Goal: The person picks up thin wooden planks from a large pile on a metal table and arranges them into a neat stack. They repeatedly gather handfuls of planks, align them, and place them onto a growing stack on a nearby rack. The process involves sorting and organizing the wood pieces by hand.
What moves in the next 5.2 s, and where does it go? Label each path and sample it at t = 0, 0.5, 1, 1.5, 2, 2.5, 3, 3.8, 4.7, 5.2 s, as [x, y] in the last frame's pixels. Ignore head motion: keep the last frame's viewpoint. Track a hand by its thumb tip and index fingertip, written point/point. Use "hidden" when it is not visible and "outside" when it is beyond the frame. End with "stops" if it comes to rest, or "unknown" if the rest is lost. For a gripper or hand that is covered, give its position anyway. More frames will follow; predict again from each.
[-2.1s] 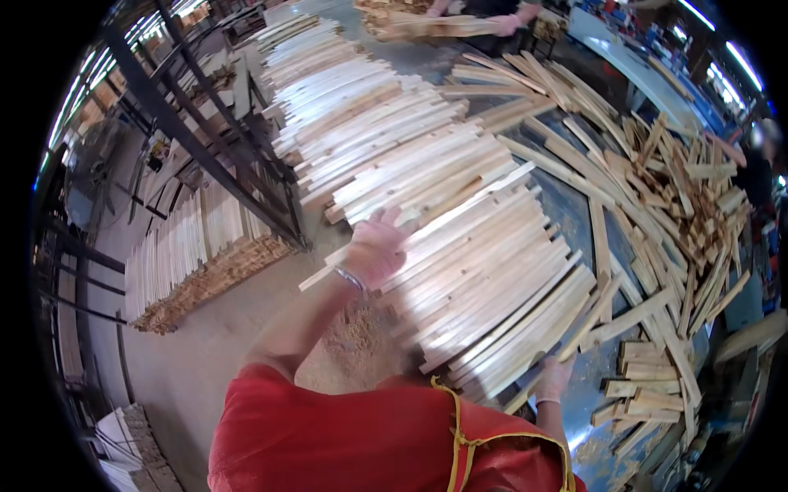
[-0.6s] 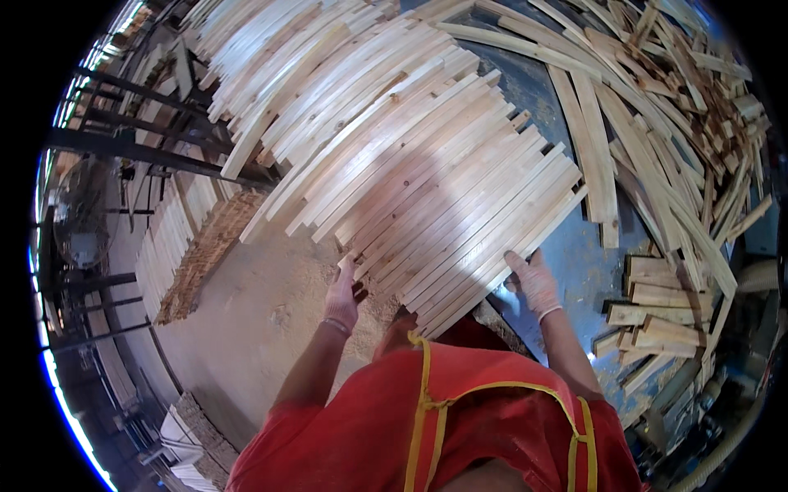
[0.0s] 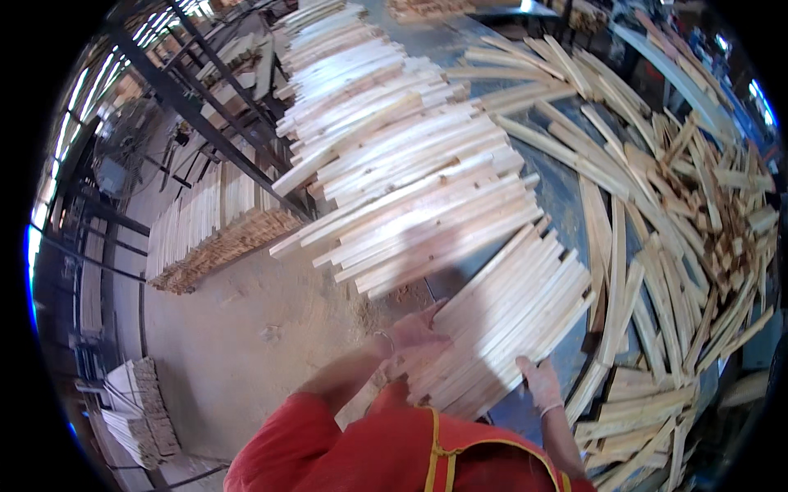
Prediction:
bundle of aligned pale planks: [495, 322] [517, 273] [332, 130] [186, 181] [171, 199] [158, 232] [164, 245] [168, 241] hidden hidden
left hand: [446, 340]/[441, 298] [425, 306]/[438, 245] [215, 261]/[196, 213] [177, 289]/[150, 271] [150, 269]/[142, 257] [139, 268]/[135, 261] [148, 261]/[149, 260] [160, 268]/[156, 259] [234, 293]/[244, 286] [316, 350]/[334, 342]
right hand: [520, 360]/[533, 351] [528, 331]/[536, 308] [293, 193]/[341, 160] [179, 214]/[202, 189] [169, 213]/[177, 209] [165, 231]/[168, 232] [162, 238]/[169, 236] [131, 281]/[136, 282] [174, 359]/[193, 358] [311, 474]/[339, 471]

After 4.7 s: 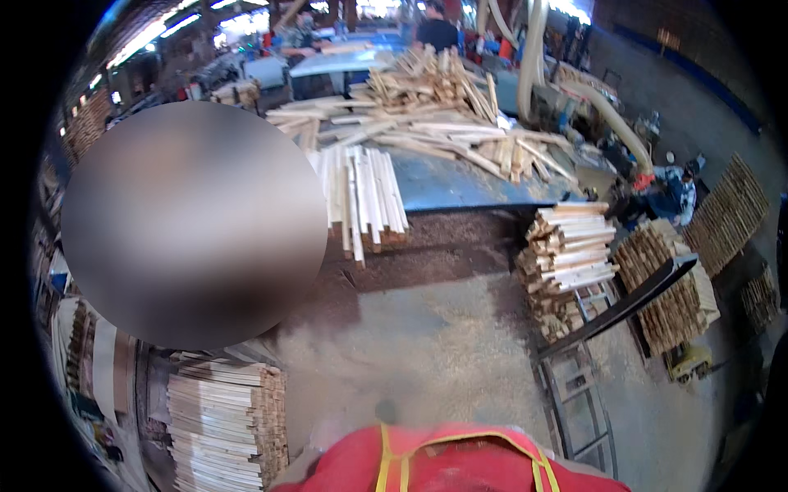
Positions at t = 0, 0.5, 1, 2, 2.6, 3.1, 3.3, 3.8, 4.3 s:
thin pale plank: hidden hidden [447, 159] [411, 155] [418, 136] [418, 130] [418, 130] [418, 130] hidden
flat tan plank: hidden hidden hidden [439, 147] [463, 152] [455, 149] [452, 148] [441, 177] [400, 162]
narrow tan plank: hidden hidden hidden [437, 175] [437, 175] [437, 175] [435, 173] [421, 175] [400, 187]
left hand: [354, 429]/[345, 422] [437, 306]/[430, 299] [448, 230]/[438, 225] [406, 215]/[395, 201] [413, 196]/[401, 190] [408, 204]/[398, 189] [434, 203]/[420, 191] [436, 206]/[429, 208] [415, 184]/[412, 189]
right hand: [470, 452]/[461, 425] [549, 287]/[541, 282] [469, 188]/[468, 183] [450, 158]/[449, 148] [433, 179]/[427, 180] [429, 165]/[432, 157] [440, 159]/[445, 152] [440, 182]/[439, 182] [415, 206]/[407, 205]

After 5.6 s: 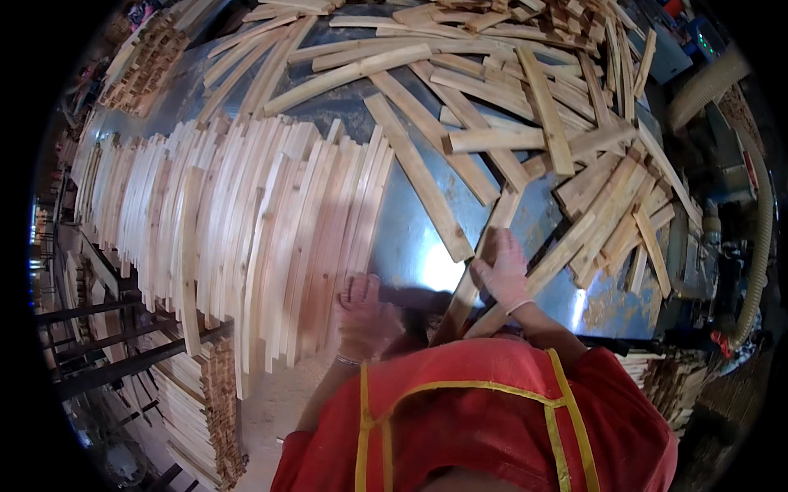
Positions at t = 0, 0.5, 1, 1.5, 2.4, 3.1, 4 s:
brownish wooden plank: [480, 261] [473, 265] [472, 266] [407, 226] [383, 224] hidden hidden
slim pale plank: [478, 127] [478, 127] [481, 125] [419, 218] [392, 221] hidden hidden
flat light wooden plank: [416, 176] [416, 176] [416, 176] [416, 176] [458, 191] [430, 220] [381, 218]
long tan plank: [542, 271] [542, 271] [542, 271] [542, 271] [542, 271] [555, 297] [397, 235]
left hand: [389, 307]/[375, 278] [419, 310]/[411, 275] [431, 329]/[434, 292] [422, 295]/[413, 264] [374, 300]/[363, 272] [413, 272]/[398, 247] [402, 291]/[391, 256]
right hand: [476, 262]/[497, 230] [505, 246]/[519, 225] [503, 162]/[503, 132] [428, 342]/[426, 310] [511, 245]/[508, 218] [497, 323]/[494, 291] [415, 259]/[426, 255]

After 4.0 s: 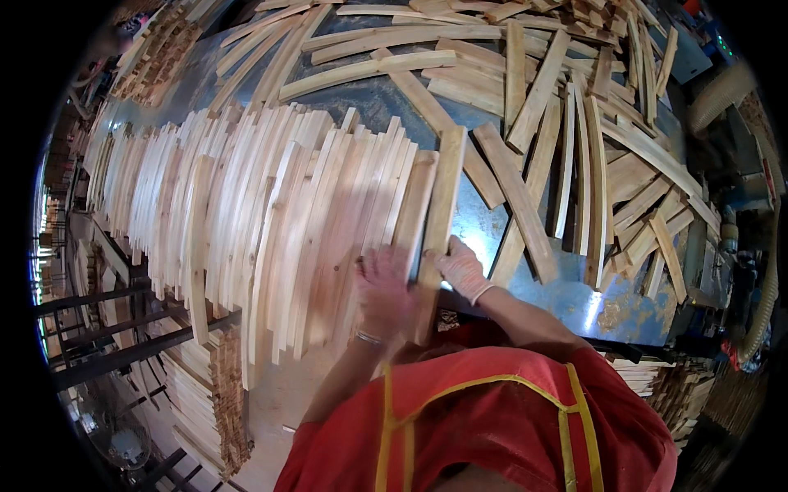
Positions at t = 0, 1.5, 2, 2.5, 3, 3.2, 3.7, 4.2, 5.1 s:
peach-toned wooden plank: [437, 121] [426, 115] [455, 200] [454, 230] [435, 196] [430, 203] [430, 203] [430, 203] hidden
long cream plank: [366, 69] [366, 69] [366, 69] [366, 69] [366, 69] [366, 69] [366, 69] [366, 69] [416, 122]
small bunch of thin planks: hidden hidden hidden hidden [523, 130] [494, 105] [481, 90] [551, 174] [455, 221]
left hand: [415, 285]/[404, 248] [416, 291]/[415, 260] [417, 290]/[418, 260] [427, 285]/[417, 248] [447, 261]/[447, 228] [440, 262]/[444, 227] [425, 271]/[423, 241] [432, 265]/[425, 234] [454, 287]/[439, 250]
right hand: [429, 252]/[441, 248] [459, 186]/[469, 158] [474, 260]/[487, 228] [472, 338]/[477, 295] [509, 184]/[529, 159] [501, 154]/[533, 128] [515, 155]/[533, 112] [579, 244]/[595, 220] [499, 174]/[502, 141]

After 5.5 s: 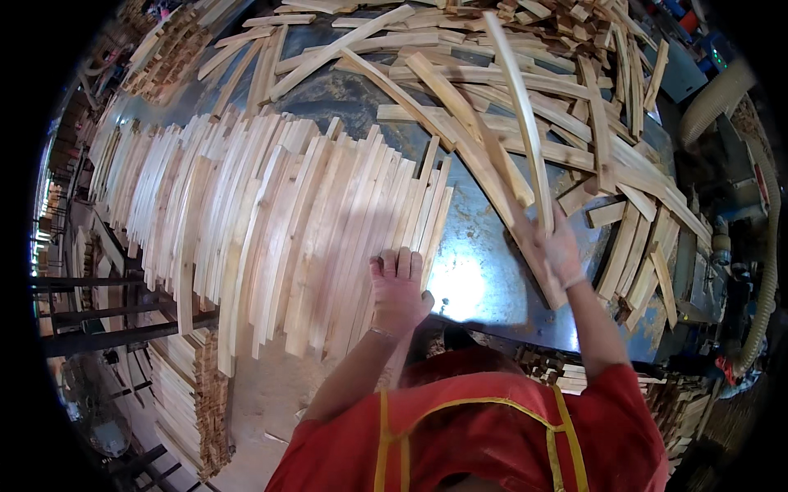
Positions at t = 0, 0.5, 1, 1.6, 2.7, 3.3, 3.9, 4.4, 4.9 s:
long light brown plank: [499, 194] [499, 194] [493, 244] [451, 223] hidden hidden hidden hidden hidden
wide knotty plank: [396, 93] [396, 93] [396, 93] [378, 93] [334, 300] [220, 233] [276, 242] [348, 222] [380, 212]
left hand: [426, 292]/[414, 258] [441, 305]/[428, 263] [439, 304]/[434, 273] [450, 291]/[448, 258] [339, 298]/[341, 276] [217, 264]/[200, 251] [277, 290]/[289, 282] [350, 284]/[352, 275] [382, 254]/[421, 262]
right hand: [536, 224]/[543, 199] [429, 346]/[429, 333] [480, 322]/[499, 299] [427, 136]/[434, 118] [463, 272]/[483, 245] [431, 296]/[461, 257] [403, 319]/[404, 287] [366, 341]/[358, 324] [429, 304]/[426, 283]

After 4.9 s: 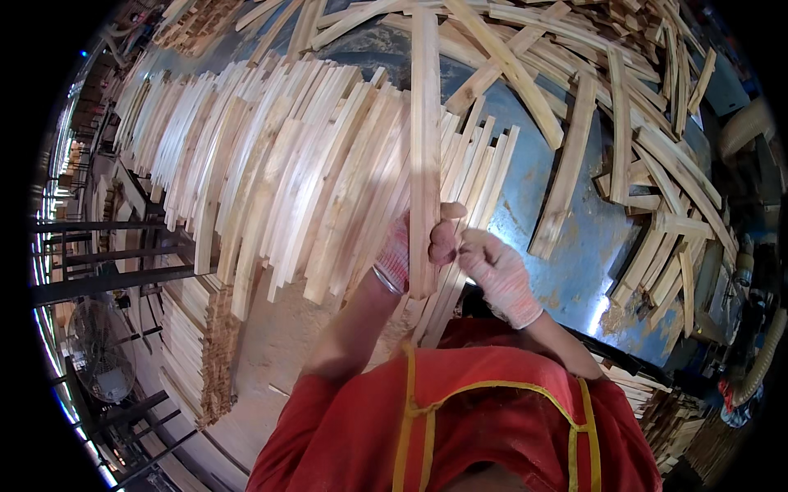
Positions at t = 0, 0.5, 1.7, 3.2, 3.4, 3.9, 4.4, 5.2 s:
wide knotty plank: [425, 154] [501, 181] [551, 106] hidden hidden hidden hidden hidden
pair of thin planks: hidden hidden hidden [517, 80] [504, 57] [535, 93] [531, 250] [525, 203]
long pale plank: hidden hidden hidden [598, 104] [598, 104] [598, 104] [598, 104] [601, 186]
left hand: [421, 200]/[459, 215] [443, 246]/[442, 248] [465, 251]/[463, 230] [489, 285]/[491, 248] [484, 284]/[490, 252] [481, 280]/[488, 253] [488, 283]/[490, 250] [497, 293]/[506, 260]
right hand: [461, 259]/[460, 238] [543, 110]/[535, 100] [520, 205]/[518, 190] [536, 187]/[548, 170] [525, 124]/[541, 96] [552, 156]/[564, 117] [513, 307]/[537, 274] [583, 210]/[595, 189]

